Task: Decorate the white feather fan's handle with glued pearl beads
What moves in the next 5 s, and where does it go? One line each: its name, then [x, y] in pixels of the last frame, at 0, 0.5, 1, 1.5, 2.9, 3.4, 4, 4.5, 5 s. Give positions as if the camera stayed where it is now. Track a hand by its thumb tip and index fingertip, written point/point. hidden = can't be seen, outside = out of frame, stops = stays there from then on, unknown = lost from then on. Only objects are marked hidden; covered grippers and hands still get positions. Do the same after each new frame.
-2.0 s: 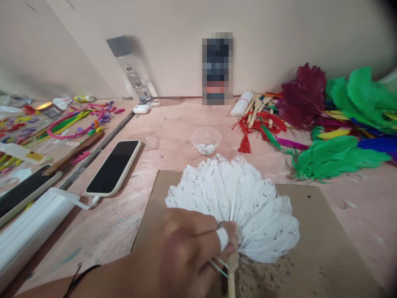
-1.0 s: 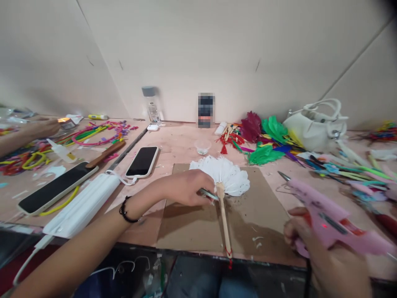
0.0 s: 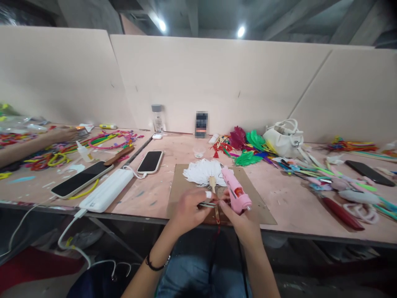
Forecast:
pink hot glue gun: [236, 191] [234, 190] [232, 190] [229, 193] [234, 188] [239, 188] [244, 188] [246, 188] [242, 188]
metal tweezers with light blue grip: [207, 204] [206, 203] [207, 204] [211, 205] [209, 207] [201, 193] [208, 190] [215, 198] hidden
left hand: [213, 202]/[217, 204] [211, 201]/[214, 203] [212, 205]/[215, 208] [212, 207]/[214, 206] [211, 204]/[213, 204] [200, 194]/[205, 196] [209, 194]/[217, 192] [212, 198]/[222, 197] [214, 200]/[221, 202]

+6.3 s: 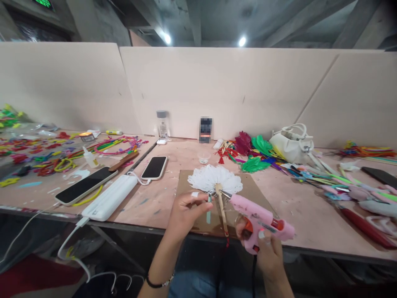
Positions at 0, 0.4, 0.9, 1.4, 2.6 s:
pink hot glue gun: [259, 219] [254, 221] [254, 221] [254, 221] [267, 213]
right hand: [256, 226]/[239, 231] [254, 229]/[236, 237] [252, 229]/[237, 237] [253, 229]/[237, 239] [263, 218]/[244, 222]

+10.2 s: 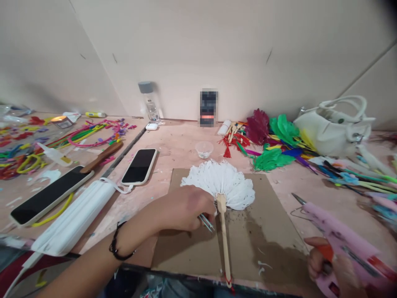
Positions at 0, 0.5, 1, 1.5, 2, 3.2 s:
pink hot glue gun: [344, 247] [294, 237] [294, 260] [287, 259] [286, 250] [286, 244]
metal tweezers with light blue grip: [207, 222] [215, 231] [215, 264] [221, 274] [215, 263] [232, 267]
left hand: [196, 217]/[205, 226] [222, 235]/[229, 242] [228, 256]/[232, 262] [230, 261]/[233, 268] [218, 249]/[223, 251] [222, 271]/[234, 261]
right hand: [326, 242]/[313, 258] [255, 239]/[255, 230] [242, 254]/[245, 246] [245, 256]/[243, 250] [248, 255]/[246, 248] [242, 253]/[243, 242]

